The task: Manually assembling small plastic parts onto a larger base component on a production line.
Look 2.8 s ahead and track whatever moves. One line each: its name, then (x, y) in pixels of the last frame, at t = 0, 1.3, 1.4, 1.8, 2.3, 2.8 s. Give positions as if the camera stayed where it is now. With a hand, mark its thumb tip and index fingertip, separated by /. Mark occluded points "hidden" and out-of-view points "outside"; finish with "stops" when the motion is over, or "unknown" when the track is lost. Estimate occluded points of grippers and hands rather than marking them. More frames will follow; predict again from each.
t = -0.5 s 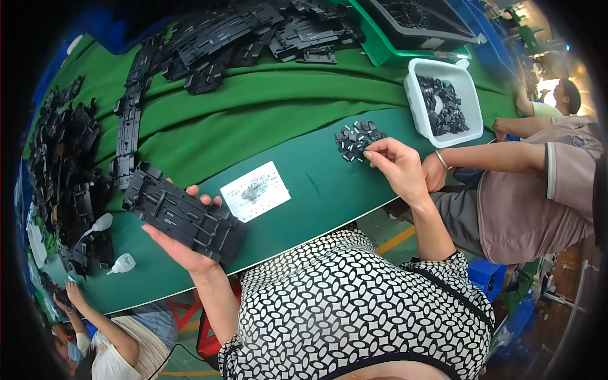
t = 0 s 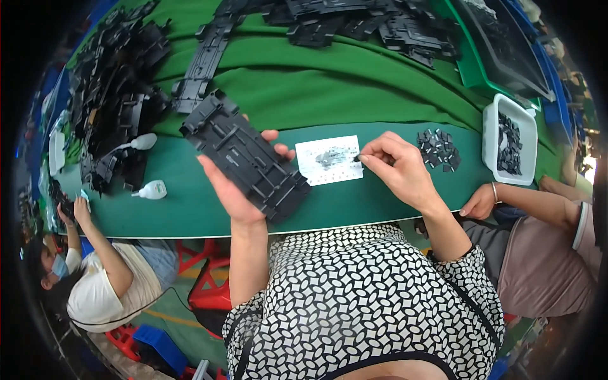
small black plastic part: (357, 159) (333, 167) (335, 168) (336, 165) (334, 167) (342, 157)
right hand: (366, 160)/(366, 157) (349, 171)/(344, 169) (352, 171)/(345, 169) (351, 169)/(346, 165) (347, 170)/(346, 165) (349, 150)/(354, 156)

